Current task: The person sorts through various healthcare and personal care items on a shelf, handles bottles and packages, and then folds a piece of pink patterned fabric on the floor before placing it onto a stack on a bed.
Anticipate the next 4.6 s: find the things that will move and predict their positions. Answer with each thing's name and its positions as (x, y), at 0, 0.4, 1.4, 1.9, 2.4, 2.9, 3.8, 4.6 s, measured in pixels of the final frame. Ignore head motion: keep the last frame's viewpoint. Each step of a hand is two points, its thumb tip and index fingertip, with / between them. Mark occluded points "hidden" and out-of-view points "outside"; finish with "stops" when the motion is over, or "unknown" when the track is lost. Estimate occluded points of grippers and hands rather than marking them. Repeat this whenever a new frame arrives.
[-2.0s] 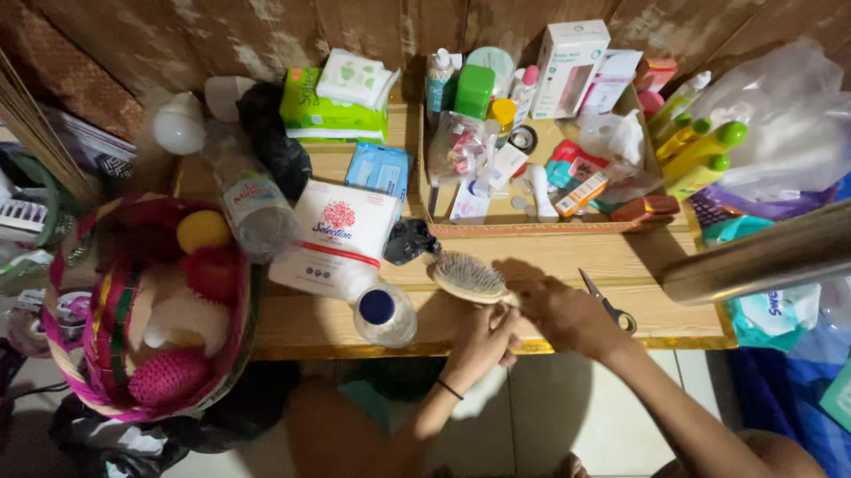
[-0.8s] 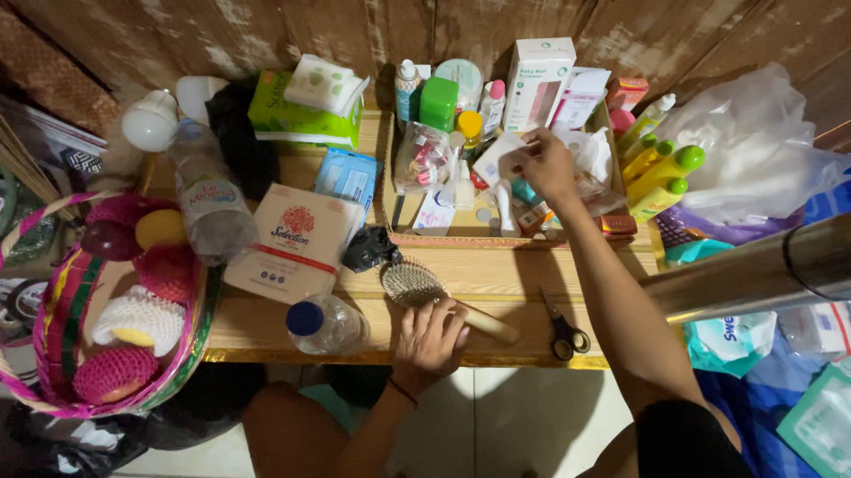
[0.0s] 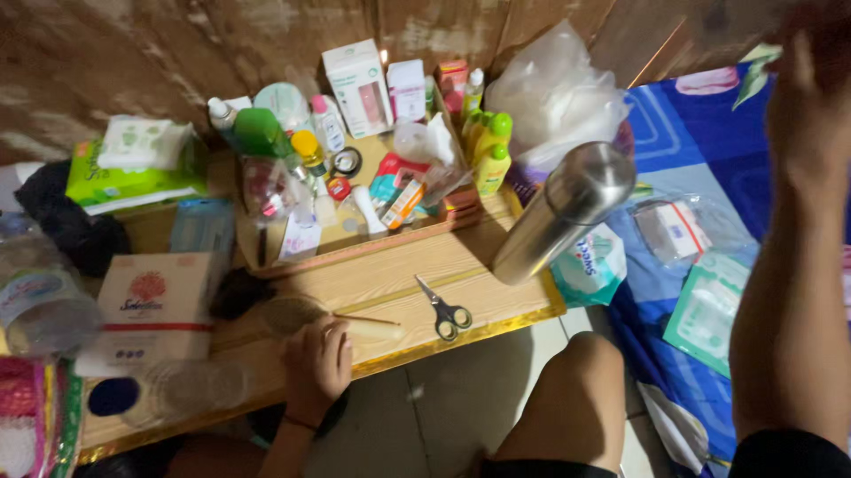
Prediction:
flat white packet with blue mark: (530, 98) (649, 52) (502, 30) (427, 19) (392, 53) (401, 63) hidden hidden
clear plastic funnel cup: (414, 141) (414, 141) (414, 141) (414, 141) (414, 141) (414, 141) (409, 129) (291, 82)
crumpled white tissue: (440, 138) (440, 138) (440, 138) (440, 138) (440, 138) (440, 138) (430, 131) (263, 74)
right hand: (790, 51)/(788, 41) (672, 67)/(689, 54) (575, 23)/(554, 6) (472, 1)/outside (416, 23)/(405, 16) (411, 43)/(405, 43) (427, 119)/(426, 114) (318, 72)/(308, 56)

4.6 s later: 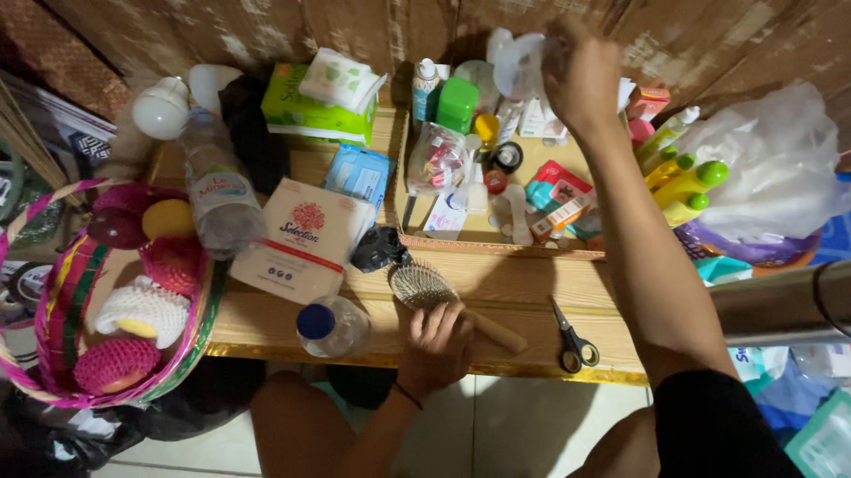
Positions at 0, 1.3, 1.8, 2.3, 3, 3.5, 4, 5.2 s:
clear plastic funnel cup: (521, 66) (472, 47) stops
crumpled white tissue: (503, 50) (538, 20) (630, 75) hidden hidden hidden hidden hidden
small orange and white box: (561, 216) (561, 216) (561, 216) (561, 216) (561, 216) (561, 216) (564, 199) (495, 212)
small clear plastic pouch: (607, 212) (607, 212) (607, 212) (607, 212) (607, 212) (607, 212) (607, 212) (553, 189)
left hand: (470, 338)/(469, 316) (471, 340)/(469, 314) (466, 336)/(467, 312) (470, 331)/(472, 311) (546, 293)/(552, 271) (532, 252)/(526, 246) (557, 214)/(561, 197) (484, 233)/(478, 215)
right hand: (552, 64)/(550, 44) (548, 33)/(554, 32) (626, 93)/(657, 58) unknown

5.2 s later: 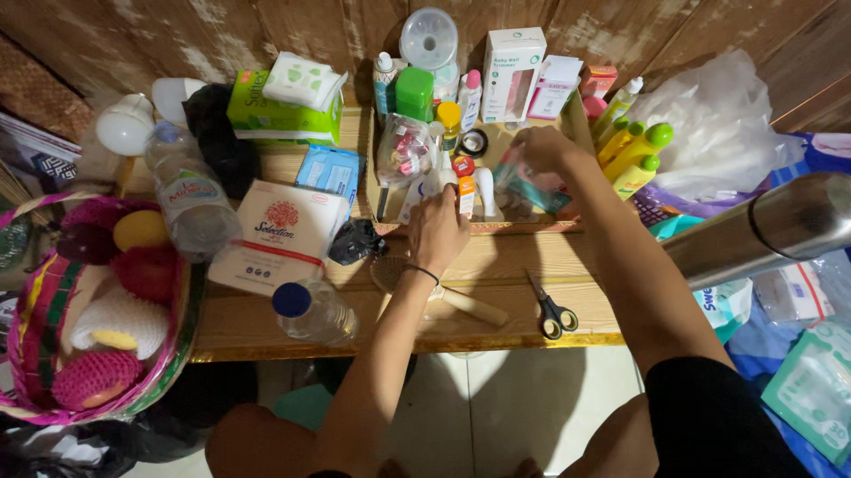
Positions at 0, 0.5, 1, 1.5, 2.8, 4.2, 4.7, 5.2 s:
small orange and white box: (467, 194) (466, 200) (467, 198) (469, 198) (442, 192) (403, 180) (411, 193) (418, 196)
red and teal wipes pack: (529, 183) (524, 179) (535, 154) stops
small clear plastic pouch: (521, 170) (524, 172) (540, 151) stops
white plastic handheld tool: (485, 191) (485, 191) (485, 191) (506, 162) (482, 145) (489, 148) stops
small white dropper bottle: (447, 173) (447, 173) (447, 173) (447, 173) hidden (450, 164) (484, 141) (477, 109)
left hand: (459, 215)/(451, 198) (464, 216)/(455, 195) (463, 214)/(455, 201) (464, 214)/(456, 204) (438, 211)/(429, 192) (405, 207)/(394, 184) (409, 211)/(400, 194) (412, 216)/(404, 200)
right hand: (525, 159)/(515, 148) (528, 182)/(533, 158) (489, 173)/(493, 159) (497, 157)/(505, 136) (476, 149)/(475, 127) (434, 201)/(438, 182) (472, 157)/(491, 140) (466, 126)/(487, 111)

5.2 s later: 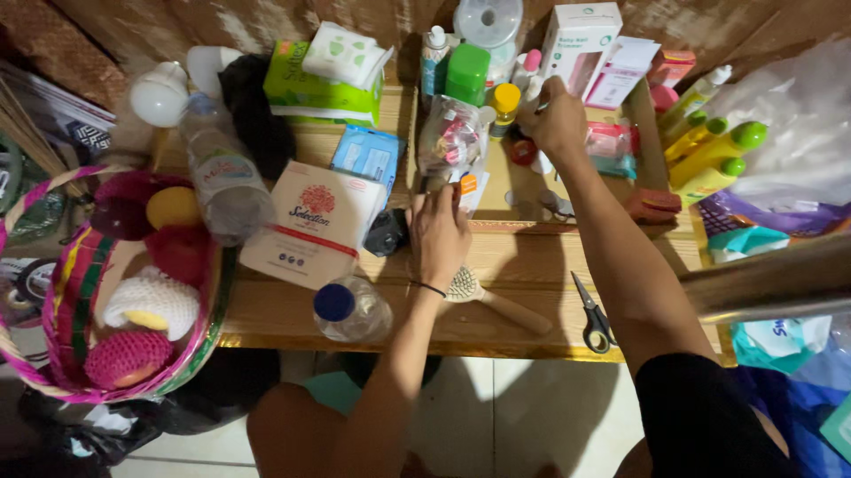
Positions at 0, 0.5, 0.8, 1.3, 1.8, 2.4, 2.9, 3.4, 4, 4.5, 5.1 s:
small orange and white box: (467, 189) (462, 186) (459, 185) (461, 173) (424, 161) (434, 159) (465, 175) (519, 172) (545, 191) (563, 150) (578, 118)
small white dropper bottle: (535, 93) (507, 129) stops
left hand: (459, 210)/(452, 192) (460, 209)/(453, 192) (454, 203)/(446, 183) (449, 199)/(432, 158) (431, 190)/(406, 155) (437, 171)/(416, 141) (458, 181)/(451, 165) (506, 182)/(506, 153) (540, 204)/(545, 158) (526, 214)/(541, 184) (506, 253)/(504, 229)
right hand: (521, 112)/(546, 96) (499, 144)/(522, 121) (498, 155)/(523, 131) (462, 181)/(472, 161) (438, 182)/(446, 147) (445, 195)/(442, 151) (466, 206)/(472, 157) (516, 191)/(525, 150) (560, 190)/(550, 173) (533, 203)/(532, 186) (605, 105)/(619, 90)

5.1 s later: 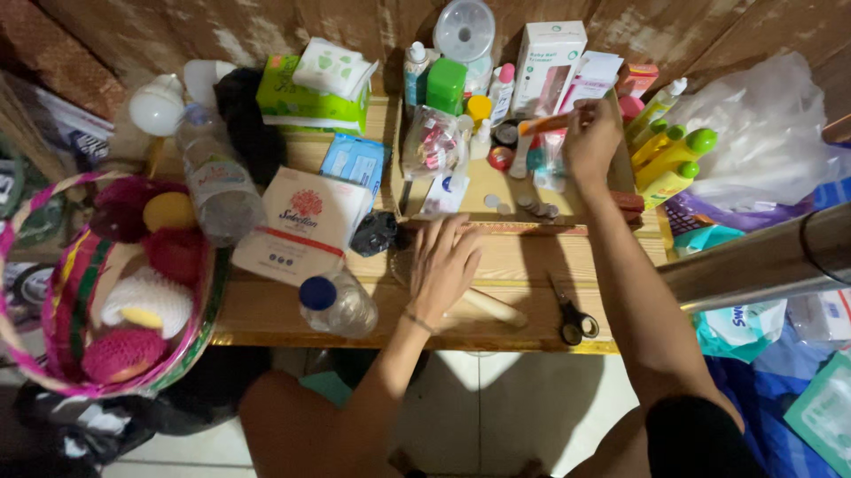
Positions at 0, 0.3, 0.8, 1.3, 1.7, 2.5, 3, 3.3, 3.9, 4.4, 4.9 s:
wooden hairbrush: (457, 288) (457, 288) (465, 271) (469, 192) (470, 208) (472, 204) (463, 206) stops
black-handled scissors: (569, 313) (569, 313) (569, 313) (569, 313) (569, 313) (551, 297) (473, 183) stops
steel thermos flask: (763, 258) (763, 258) (763, 258) (763, 258) (763, 258) (763, 258) (763, 258) (763, 258) (780, 257) (696, 125) (672, 124)
small orange and white box: (548, 125) (560, 115) (566, 123) stops
left hand: (481, 249)/(478, 227) (475, 288)/(471, 271) (491, 287)/(489, 272) (455, 211)/(448, 170) (451, 222)/(441, 204) (448, 225)/(453, 198) (448, 231)/(449, 200) (451, 235)/(453, 202) (496, 292)/(500, 267) (497, 306)/(496, 283) (497, 307)/(498, 284)
right hand: (573, 112)/(585, 99) (583, 109)/(602, 88) (507, 284)/(510, 263) (510, 201)/(508, 181) (491, 212)/(484, 202) (551, 298)/(563, 276) (469, 193)/(468, 183) (484, 197)/(481, 187) (716, 285)/(818, 257) (672, 157)/(745, 110) (629, 149)/(712, 106)

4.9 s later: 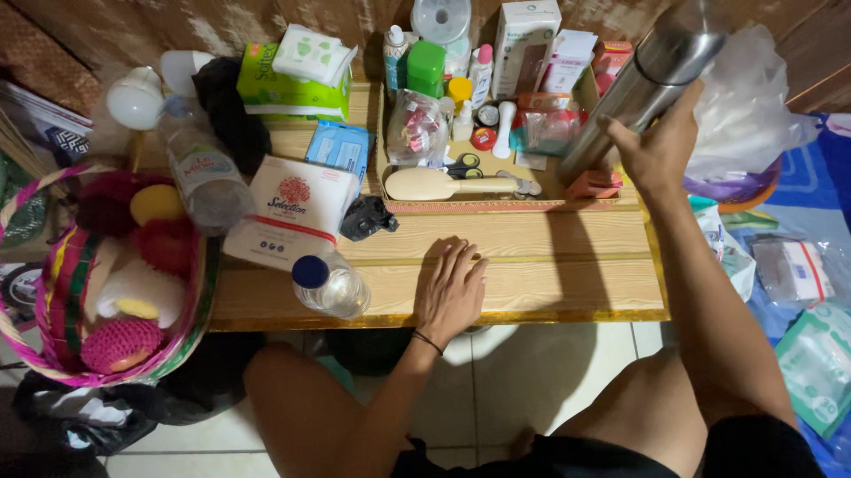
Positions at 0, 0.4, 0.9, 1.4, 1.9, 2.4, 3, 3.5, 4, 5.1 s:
small clear bottle with blue cap: (330, 283) (330, 283) (330, 287) (556, 111) (561, 103) (568, 113) (563, 131) stops
small clear bottle with blue cap: hidden hidden hidden hidden outside outside outside outside hidden (554, 117)
left hand: (483, 281)/(483, 259) (483, 289)/(486, 270) (372, 313)/(326, 301) (560, 166)/(522, 109) (562, 144)/(538, 88) (563, 153)/(547, 94) (558, 172)/(546, 107) (537, 204)/(527, 164) (562, 183)/(531, 128) (547, 150)/(507, 100)
right hand: (603, 122)/(678, 77) (606, 130)/(676, 95) (339, 322)/(345, 236) (596, 153)/(629, 112) (532, 188)/(532, 180) (504, 189)/(512, 193) (552, 258)/(562, 254) outside unknown

